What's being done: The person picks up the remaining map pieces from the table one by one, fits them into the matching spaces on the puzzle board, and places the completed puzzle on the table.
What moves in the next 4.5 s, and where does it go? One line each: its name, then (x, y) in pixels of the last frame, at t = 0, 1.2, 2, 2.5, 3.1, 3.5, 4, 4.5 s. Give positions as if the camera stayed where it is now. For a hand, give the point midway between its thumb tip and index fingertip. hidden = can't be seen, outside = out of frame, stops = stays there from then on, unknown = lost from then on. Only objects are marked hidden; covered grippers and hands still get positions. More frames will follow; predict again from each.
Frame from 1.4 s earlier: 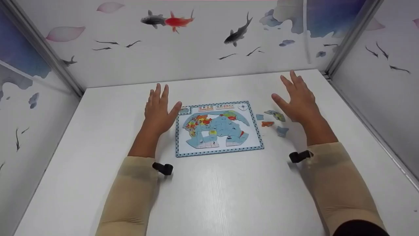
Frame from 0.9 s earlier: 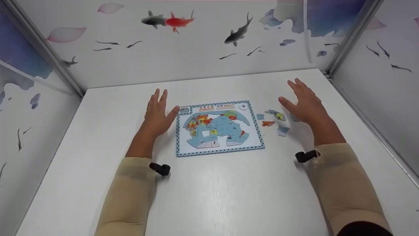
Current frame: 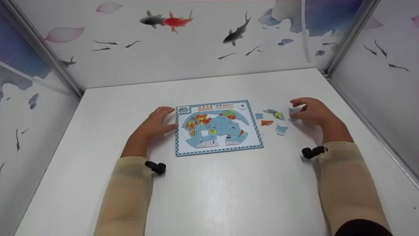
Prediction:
curved light blue ocean puzzle piece: (293, 115) (292, 114) (278, 104) (255, 103) (213, 110) (193, 117) (186, 122) (184, 130)
right hand: (291, 110) (292, 116) (278, 106) (255, 105) (215, 113) (195, 119) (188, 124) (186, 132)

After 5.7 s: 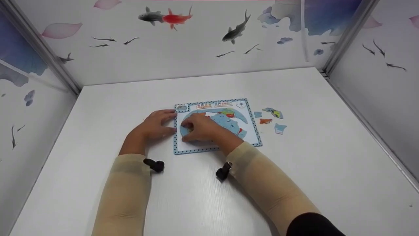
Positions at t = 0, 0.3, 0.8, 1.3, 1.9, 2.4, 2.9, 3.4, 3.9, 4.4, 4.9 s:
right hand: (184, 133) (184, 133) (185, 132) (186, 131) (187, 127) (195, 123) (232, 116) (261, 116) (275, 119) (281, 124) (279, 129)

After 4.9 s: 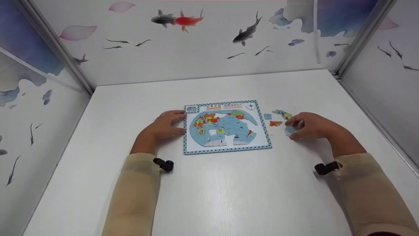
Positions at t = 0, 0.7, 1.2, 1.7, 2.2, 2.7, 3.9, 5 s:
blue puzzle piece with white edge: (289, 130) (289, 131) (282, 128) (267, 126) (242, 126) (232, 132) (228, 139) (228, 140)
right hand: (289, 132) (289, 132) (281, 131) (268, 128) (243, 128) (233, 134) (230, 142) (231, 141)

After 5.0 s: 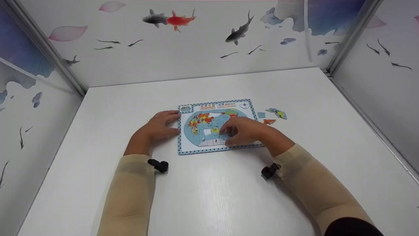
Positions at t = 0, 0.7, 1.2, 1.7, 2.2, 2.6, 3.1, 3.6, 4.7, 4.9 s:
long blue and yellow-green puzzle piece: (278, 113) (278, 113) (278, 113) (278, 113) (278, 113) (279, 113) (280, 113) (279, 112) (259, 114) (255, 116)
right hand: (226, 140) (250, 117) (274, 109) (283, 110) (285, 115) (284, 116) (285, 117) (283, 116) (263, 118) (259, 119)

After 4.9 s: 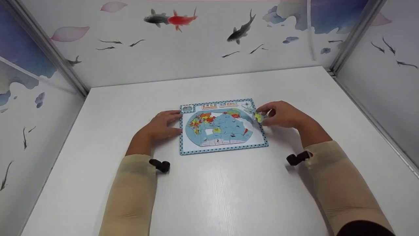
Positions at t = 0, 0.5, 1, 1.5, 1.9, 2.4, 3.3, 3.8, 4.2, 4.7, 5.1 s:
long blue and yellow-green puzzle piece: (257, 116) (250, 121) (248, 124) stops
right hand: (261, 119) (255, 124) (253, 127) (253, 127) (253, 127) (252, 127) (252, 127) (251, 126) (256, 120) (268, 113) (271, 114)

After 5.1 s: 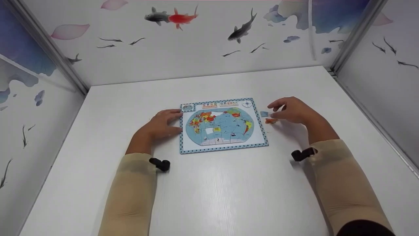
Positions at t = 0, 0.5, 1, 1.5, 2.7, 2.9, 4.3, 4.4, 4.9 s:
small orange puzzle piece: (271, 121) (270, 120) (270, 121) (266, 117) (217, 105) (215, 106) (213, 114) stops
right hand: (272, 113) (273, 120) (273, 123) (268, 119) (222, 108) (220, 108) (218, 114) stops

